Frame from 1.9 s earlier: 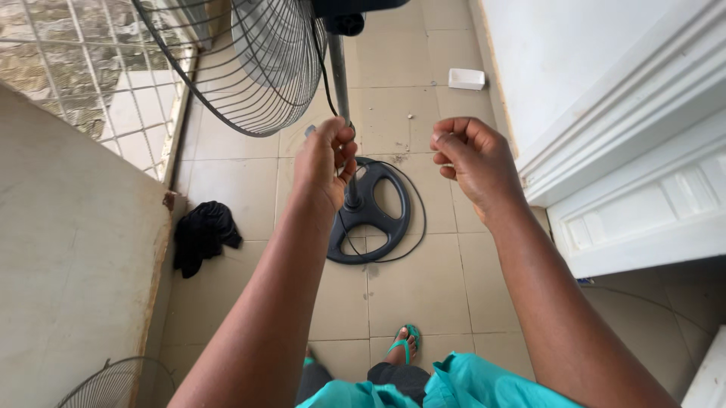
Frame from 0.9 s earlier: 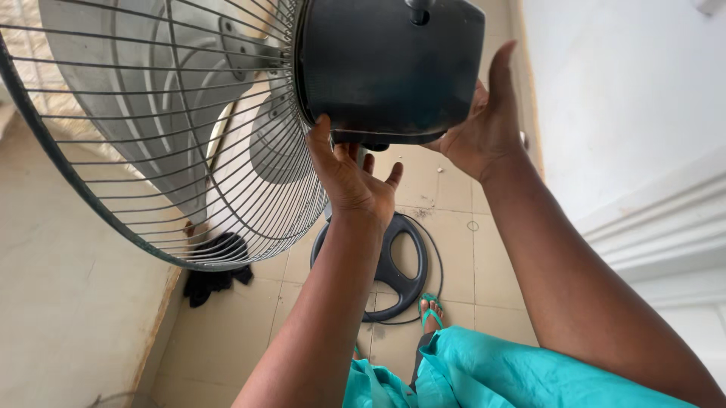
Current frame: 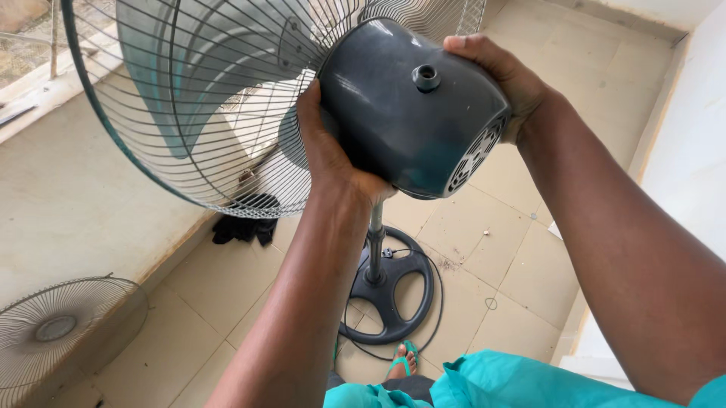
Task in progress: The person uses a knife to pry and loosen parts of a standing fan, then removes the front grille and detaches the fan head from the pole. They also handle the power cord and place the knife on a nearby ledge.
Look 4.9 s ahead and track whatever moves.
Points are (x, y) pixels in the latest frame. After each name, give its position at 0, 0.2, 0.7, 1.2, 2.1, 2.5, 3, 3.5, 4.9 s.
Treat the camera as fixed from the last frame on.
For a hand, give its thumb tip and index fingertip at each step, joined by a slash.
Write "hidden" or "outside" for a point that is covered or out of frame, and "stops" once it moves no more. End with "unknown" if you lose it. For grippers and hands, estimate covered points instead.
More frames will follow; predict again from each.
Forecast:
fan head with black motor and wire grille: (340, 85) (339, 87) (335, 83) (338, 77) (364, 66) (336, 89) (359, 126) (350, 117) (335, 98)
left hand: (309, 87)/(365, 94) (303, 88)/(370, 91) (312, 155)/(295, 191) (166, 193)/(184, 171) (182, 142)/(202, 118) (172, 152)/(206, 160) (241, 184)/(253, 188) (370, 200)/(367, 176) (374, 180)/(369, 170)
right hand: (457, 44)/(423, 88) (456, 45)/(424, 88) (444, 72)/(421, 82) (430, 82)/(410, 88) (454, 77)/(438, 73) (416, 149)/(415, 139) (398, 150)/(417, 140) (370, 150)/(382, 142) (365, 157)/(383, 138)

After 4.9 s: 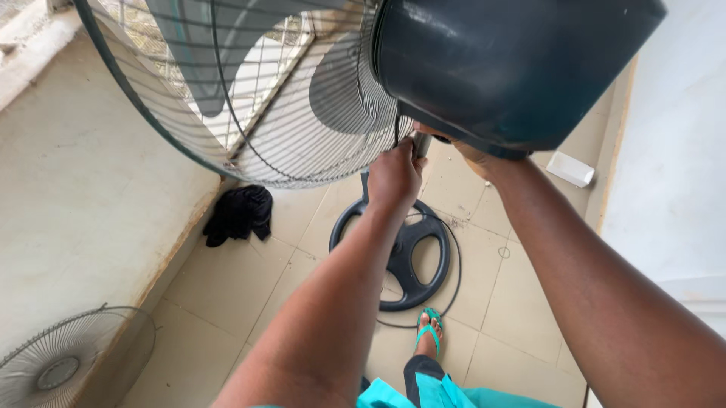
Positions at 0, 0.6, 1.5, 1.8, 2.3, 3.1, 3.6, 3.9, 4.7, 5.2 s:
fan head with black motor and wire grille: (391, 57) (369, 108) (417, 93) (437, 101) (396, 126) stops
knife with red handle: outside outside outside outside outside outside outside outside outside (226, 294)
left hand: (423, 157)/(414, 147) (408, 182)/(405, 139) (414, 190)/(414, 148) (427, 201)/(430, 158) (339, 251)/(351, 230) outside outside outside outside (177, 297)/(202, 294)
right hand: (419, 131)/(432, 103) (439, 157)/(446, 123) (462, 148)/(464, 123) (473, 143)/(486, 121) (379, 239)/(375, 223) outside outside outside outside (186, 340)/(154, 328)

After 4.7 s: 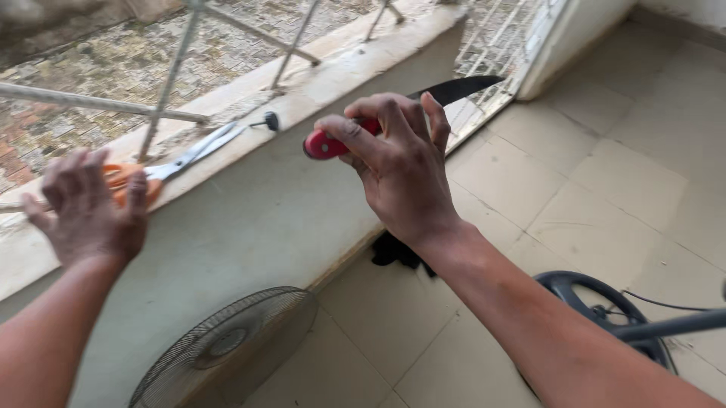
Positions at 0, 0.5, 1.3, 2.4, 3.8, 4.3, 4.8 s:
knife with red handle: (408, 108) (725, 310) outside outside outside outside outside
left hand: (144, 171)/(101, 149) (546, 277)/(535, 286) outside outside outside outside outside
right hand: (351, 154)/(323, 129) (708, 339)/(719, 305) outside outside outside outside outside

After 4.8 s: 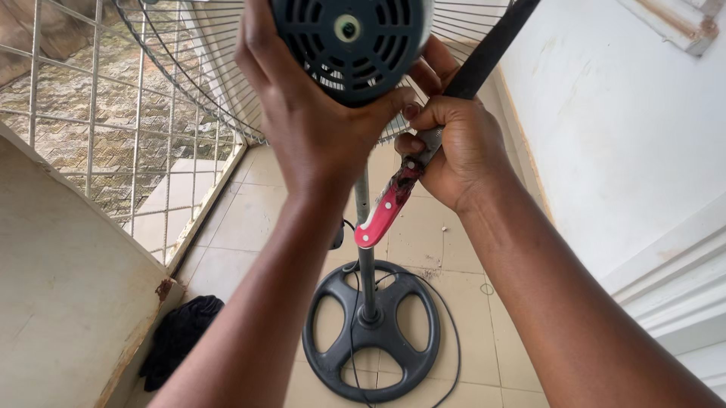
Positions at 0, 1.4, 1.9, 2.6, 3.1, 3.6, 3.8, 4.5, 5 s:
fan head with black motor and wire grille: (346, 40) (330, 94) (358, 114) (351, 109) (329, 95) (307, 48) (309, 32) (319, 47) (285, 35)
knife with red handle: (437, 130) (397, 202) (409, 201) (427, 191) (423, 189) (452, 203) (496, 177) outside outside
left hand: (399, 84)/outside (282, 133)/(241, 103) (248, 104)/(253, 99) (265, 119)/(266, 115) (263, 116)/(264, 106) (261, 136)/(251, 133) (264, 147)/(259, 145) (190, 120)/(220, 135) (170, 114)/(234, 142)
right hand: (421, 117)/(424, 37) (369, 174)/(351, 178) (372, 165)/(354, 191) (397, 151)/(389, 167) (400, 147)/(389, 157) (427, 171)/(432, 173) (458, 161)/(480, 149) outside outside

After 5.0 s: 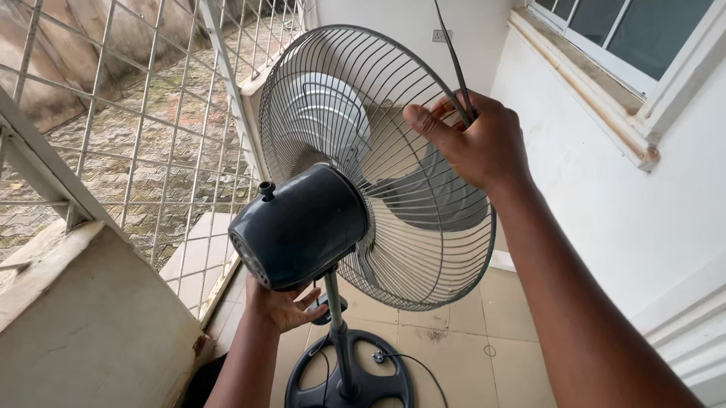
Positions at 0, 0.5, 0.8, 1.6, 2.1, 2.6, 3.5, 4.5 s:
fan head with black motor and wire grille: (346, 204) (348, 213) (349, 182) (379, 159) (454, 204) (502, 309) (495, 368) (504, 393)
knife with red handle: (467, 104) (461, 106) (477, 47) (586, 64) (669, 132) (584, 244) (507, 309) (490, 367)
left hand: (261, 249)/(298, 259) (264, 269)/(310, 257) (249, 234)/(295, 222) (256, 194)/(313, 193) (331, 226)/(384, 229) (386, 313)/(405, 317) (406, 370)/(408, 371) (439, 389)/(442, 391)
right hand: (407, 117)/(439, 124) (404, 131)/(454, 133) (416, 78)/(462, 76) (503, 71)/(543, 90) (567, 141)/(611, 162) (533, 251)/(570, 269) (500, 316)/(508, 327) (488, 372)/(495, 373)

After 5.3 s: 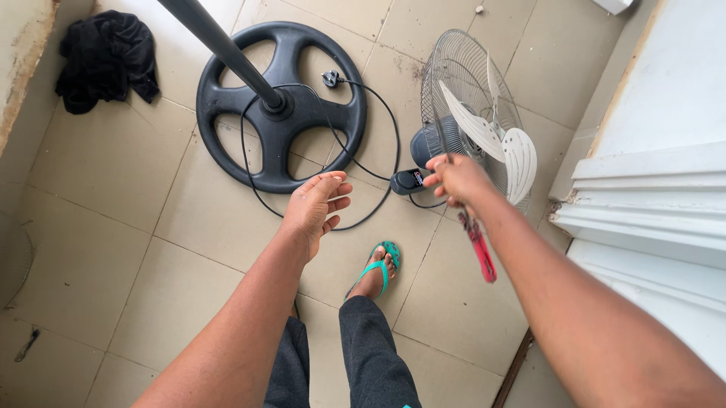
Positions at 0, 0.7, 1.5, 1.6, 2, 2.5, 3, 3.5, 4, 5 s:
knife with red handle: (459, 198) (238, 186) outside outside outside outside (106, 17) outside outside outside
left hand: (337, 178)/(344, 177) (211, 282)/(235, 279) outside outside outside outside (126, 54)/(161, 97) outside outside outside
right hand: (438, 166)/(430, 168) (245, 88)/(213, 108) outside outside outside outside (141, 27)/(146, 10) outside outside outside

